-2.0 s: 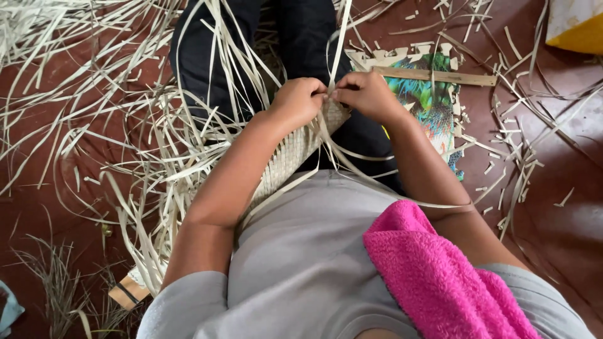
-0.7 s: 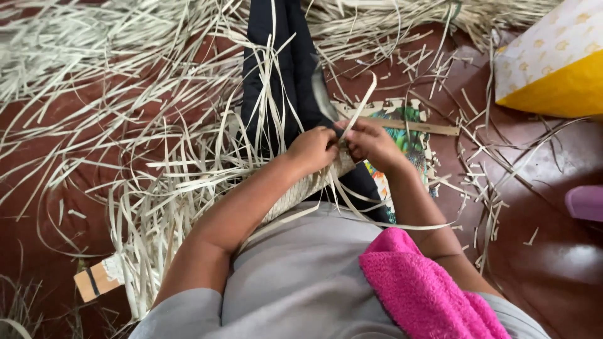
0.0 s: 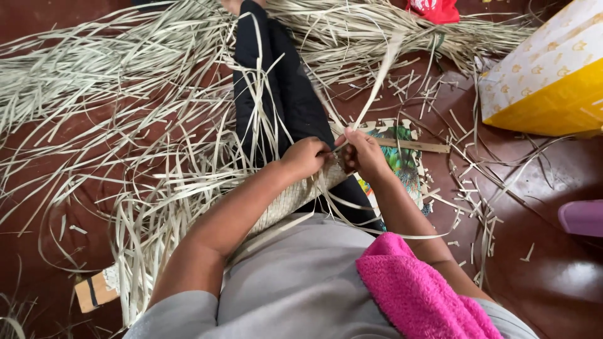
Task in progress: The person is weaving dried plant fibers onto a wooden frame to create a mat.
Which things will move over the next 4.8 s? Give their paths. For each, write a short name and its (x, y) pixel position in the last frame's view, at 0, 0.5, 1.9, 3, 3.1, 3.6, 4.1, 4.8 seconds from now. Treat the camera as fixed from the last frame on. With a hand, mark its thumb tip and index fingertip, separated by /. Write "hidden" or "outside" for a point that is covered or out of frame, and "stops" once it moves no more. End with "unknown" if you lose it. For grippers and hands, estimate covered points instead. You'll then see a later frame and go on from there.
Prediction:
left hand: (331, 154)/(328, 157) (325, 155)/(325, 156) (328, 153)/(328, 154) (331, 151)/(331, 149) (330, 151)/(330, 150) (326, 149)/(327, 146) (309, 139)/(313, 133) (316, 147)/(315, 145)
right hand: (350, 129)/(339, 140) (340, 138)/(338, 146) (334, 161)/(336, 156) (335, 152)/(337, 142) (336, 153)/(338, 143) (335, 148)/(340, 144) (339, 146)/(344, 142) (357, 133)/(342, 139)

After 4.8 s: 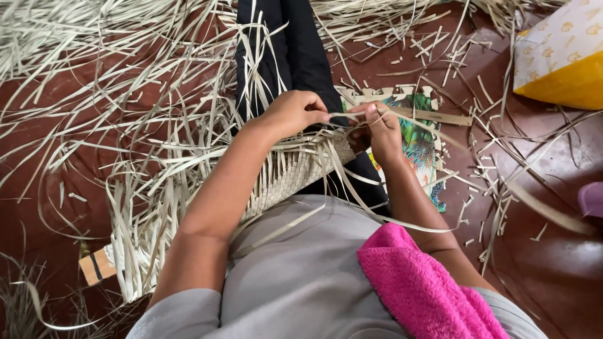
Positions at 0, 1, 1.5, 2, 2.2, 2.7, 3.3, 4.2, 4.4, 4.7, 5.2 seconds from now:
left hand: (326, 119)/(325, 116) (295, 97)/(299, 88) (299, 96)/(321, 81) (326, 127)/(326, 137) (327, 126)/(331, 130) (329, 129)/(331, 132) (331, 131)/(328, 133) (331, 130)/(329, 133) (332, 130)/(330, 133) (331, 130)/(330, 135) (339, 133)/(331, 139)
right hand: (372, 103)/(355, 109) (370, 126)/(354, 124) (347, 143)/(340, 125) (343, 139)/(339, 122) (346, 135)/(343, 117) (351, 134)/(345, 118) (343, 134)/(345, 125) (343, 127)/(341, 122) (343, 121)/(339, 118) (339, 122)/(337, 117) (340, 116)/(338, 112)

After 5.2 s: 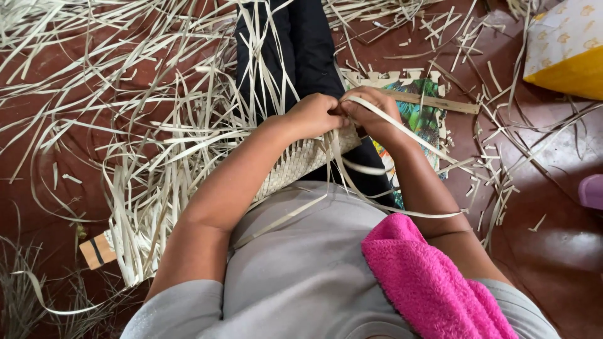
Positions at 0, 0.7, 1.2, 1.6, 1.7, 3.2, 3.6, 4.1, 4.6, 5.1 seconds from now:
left hand: (344, 121)/(336, 126) (347, 123)/(343, 118) (351, 126)/(348, 117) (352, 121)/(349, 116) (352, 121)/(349, 116) (345, 117)/(345, 112) (345, 118)/(345, 113) (348, 123)/(342, 123) stops
right hand: (346, 102)/(343, 99) (351, 120)/(350, 115) (353, 126)/(350, 121) (356, 127)/(352, 124) (356, 128)/(352, 125) (350, 127)/(350, 122) (347, 129)/(348, 126) (353, 125)/(351, 116) (351, 130)/(349, 120) (354, 125)/(352, 117)

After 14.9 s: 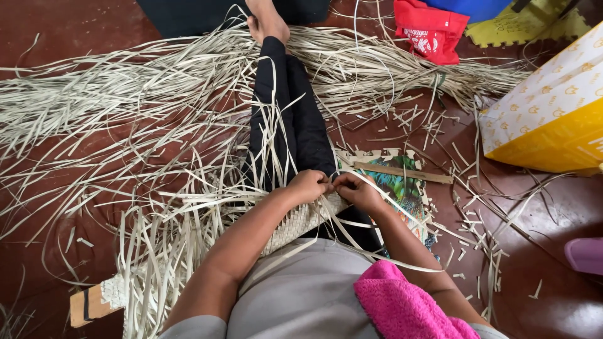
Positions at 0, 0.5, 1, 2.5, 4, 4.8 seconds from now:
woven fiber mat on wooden frame: (277, 235) (277, 234) (276, 234) (277, 234) (277, 232) (243, 228)
left hand: (335, 189)/(326, 193) (333, 186)/(326, 192) (333, 187)/(327, 191) (332, 186)/(327, 191) (330, 184)/(329, 183) (226, 264)/(232, 239)
right hand: (339, 190)/(335, 186) (340, 193)/(336, 187) (339, 193)/(336, 187) (339, 192)/(336, 187) (339, 191)/(336, 183) (348, 183)/(354, 164)

